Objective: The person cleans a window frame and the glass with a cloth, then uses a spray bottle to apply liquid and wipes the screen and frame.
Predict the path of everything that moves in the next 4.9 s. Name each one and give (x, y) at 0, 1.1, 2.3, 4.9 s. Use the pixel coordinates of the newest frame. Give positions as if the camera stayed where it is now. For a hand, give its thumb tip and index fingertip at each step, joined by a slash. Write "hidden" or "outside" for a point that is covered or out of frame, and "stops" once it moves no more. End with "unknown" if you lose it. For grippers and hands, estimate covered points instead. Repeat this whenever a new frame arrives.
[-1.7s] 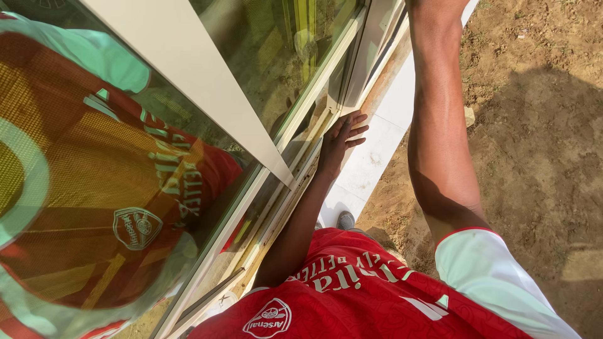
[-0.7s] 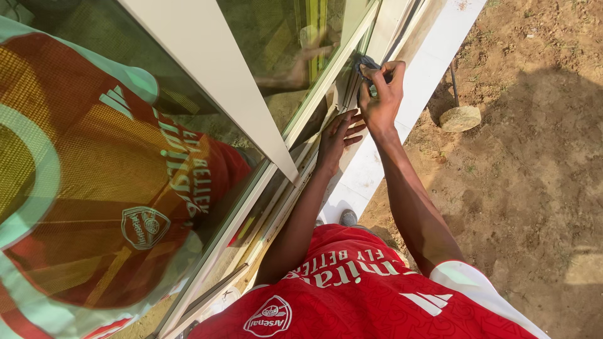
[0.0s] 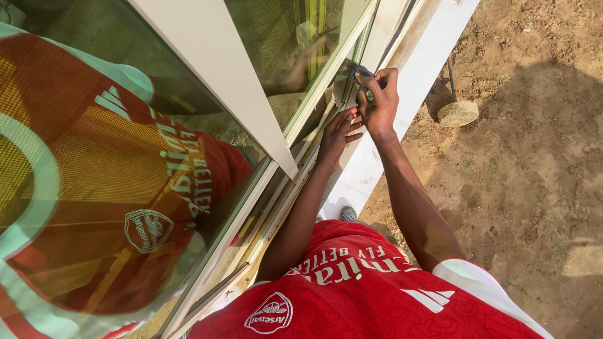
dark blue cleaning cloth: (364, 79) (363, 93) (352, 108) outside
left hand: (349, 116)/(356, 110) (346, 130)/(344, 118) (354, 129)/(345, 114) (354, 109)/(366, 90)
right hand: (363, 88)/(362, 75) (364, 102)/(359, 91) (353, 116)/(347, 101) outside

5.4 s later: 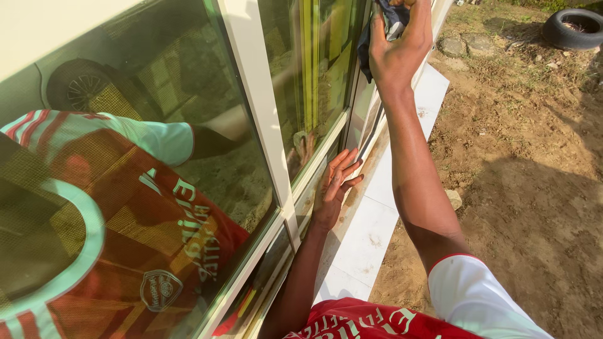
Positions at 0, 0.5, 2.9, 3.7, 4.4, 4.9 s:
dark blue cleaning cloth: (379, 33) (376, 32) outside (365, 1) (348, 93) (340, 148)
left hand: (338, 171)/(347, 152) (335, 149)/(343, 127) (320, 113)/(333, 89) (330, 130)/(345, 111) (330, 176)/(343, 170) (325, 184)/(333, 180)
right hand: (380, 13)/(398, 10) (373, 21)/(388, 16) outside outside (346, 95)/(357, 93) (338, 145)/(348, 143)

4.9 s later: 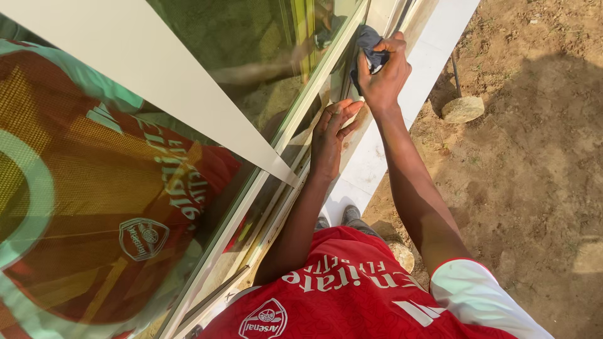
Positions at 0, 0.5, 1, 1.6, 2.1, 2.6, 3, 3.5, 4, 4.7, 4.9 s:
dark blue cleaning cloth: (368, 51) (357, 108) (361, 103) (335, 147) (311, 184) (303, 190) (295, 221) (282, 248) (270, 286) (234, 331) (233, 330)
clear spray bottle with black trigger: hidden (208, 304) (208, 304) (208, 304) (208, 304) (208, 304) (208, 304) (208, 304) (208, 304) (189, 338) outside
green-tinted sliding window panel with cream frame: (203, 104) (190, 113) (217, 90) (189, 108) (192, 105) (155, 168) (152, 195) (141, 263) (185, 305) stops
left hand: (339, 109)/(351, 102) (341, 120)/(345, 113) (358, 115)/(357, 101) (330, 138)/(330, 124) (304, 164)/(305, 151) (292, 200)/(291, 179) (285, 221)/(283, 198) (268, 263)/(265, 238) (257, 324)/(263, 305) (223, 314)/(195, 301) (229, 311)/(201, 299)
right hand: (364, 46)/(382, 44) (355, 112)/(367, 102) (358, 102)/(376, 72) (332, 135)/(341, 112) (308, 175)/(317, 146) (301, 184)/(310, 156) (292, 212)/(298, 186) (285, 243)/(287, 223) (266, 270)/(267, 268) (223, 323)/(210, 307) (223, 323)/(209, 307)

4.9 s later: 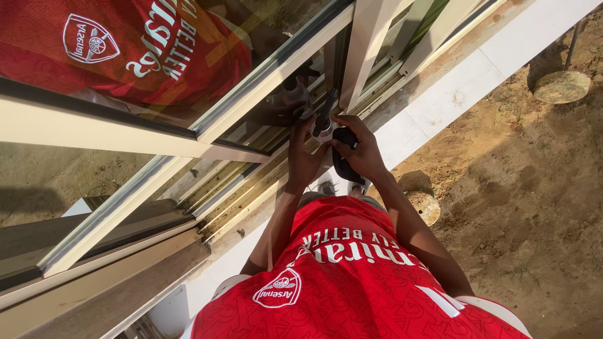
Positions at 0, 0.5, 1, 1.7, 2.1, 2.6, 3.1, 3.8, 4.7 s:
dark blue cleaning cloth: (345, 151) (426, 68) (482, 26) outside outside outside (446, 81) (371, 125) (384, 116)
clear spray bottle with black trigger: (323, 126) (373, 87) (373, 87) (373, 87) (373, 87) (373, 87) (373, 87) (378, 76) (421, 49)
green-tinted sliding window panel with cream frame: (410, 33) outside outside outside outside outside hidden hidden hidden
left hand: (330, 143)/(315, 116) (360, 142)/(356, 144) (503, 42)/outside outside outside outside (452, 90)/(441, 56) (362, 98)/(352, 71) (388, 102)/(397, 102)
right hand: (333, 143)/(333, 117) (438, 37)/(451, 40) outside outside outside outside (450, 53)/(454, 43) (352, 110)/(367, 71) (390, 70)/(407, 39)

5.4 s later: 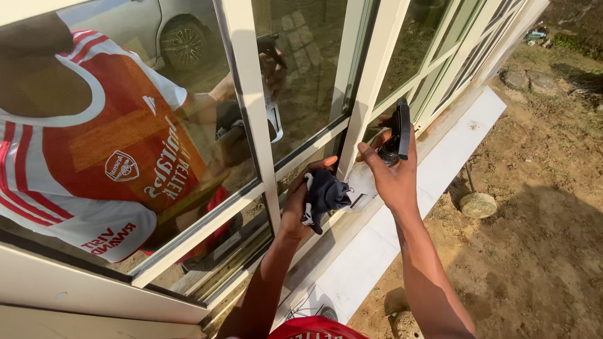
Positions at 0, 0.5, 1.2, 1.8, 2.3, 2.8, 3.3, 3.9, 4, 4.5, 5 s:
dark blue cleaning cloth: (326, 196) outside outside outside outside outside (380, 1) (376, 48) (375, 55) (365, 91) (355, 122)
clear spray bottle with black trigger: (373, 169) outside outside outside outside outside outside outside (394, 2) (382, 51) (366, 88)
left hand: (309, 178)/(325, 166) outside outside outside outside outside outside (358, 34)/outside (357, 39)/(371, 1) (350, 76)/(364, 47) (341, 109)/(355, 85)
right hand: (363, 149)/(381, 120) outside unknown

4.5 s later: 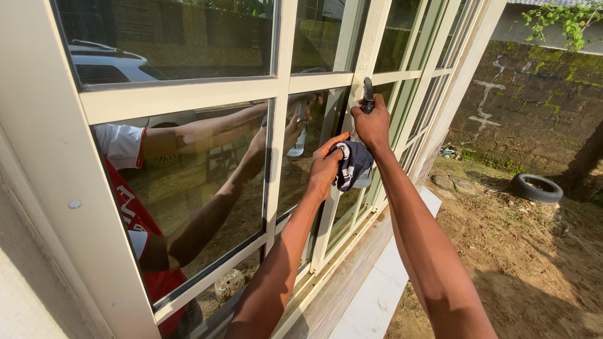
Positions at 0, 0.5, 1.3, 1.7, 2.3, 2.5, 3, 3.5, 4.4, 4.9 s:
dark blue cleaning cloth: (352, 165) (345, 189) (336, 221) (332, 236) (329, 257) (327, 268) (318, 298) (312, 330) outside outside
clear spray bottle with black trigger: (363, 137) (354, 161) (347, 200) (344, 213) (340, 234) (338, 244) (328, 272) (323, 300) (265, 330) (258, 337)
left hand: (340, 154)/(349, 135) (334, 178)/(343, 161) (328, 213)/(336, 197) (325, 226)/(334, 211) (322, 246)/(332, 233) (321, 257)/(331, 244) (312, 288)/(321, 273) (306, 319)/(316, 304) outside outside
right hand: (355, 109)/(364, 105) (348, 137)/(355, 133) (339, 177)/(346, 172) (337, 191)/(344, 185) (335, 212)/(340, 207) (332, 226)/(338, 220) (321, 256)/(327, 249) (315, 284)/(320, 276) (260, 336)/(280, 288) outside/(291, 297)

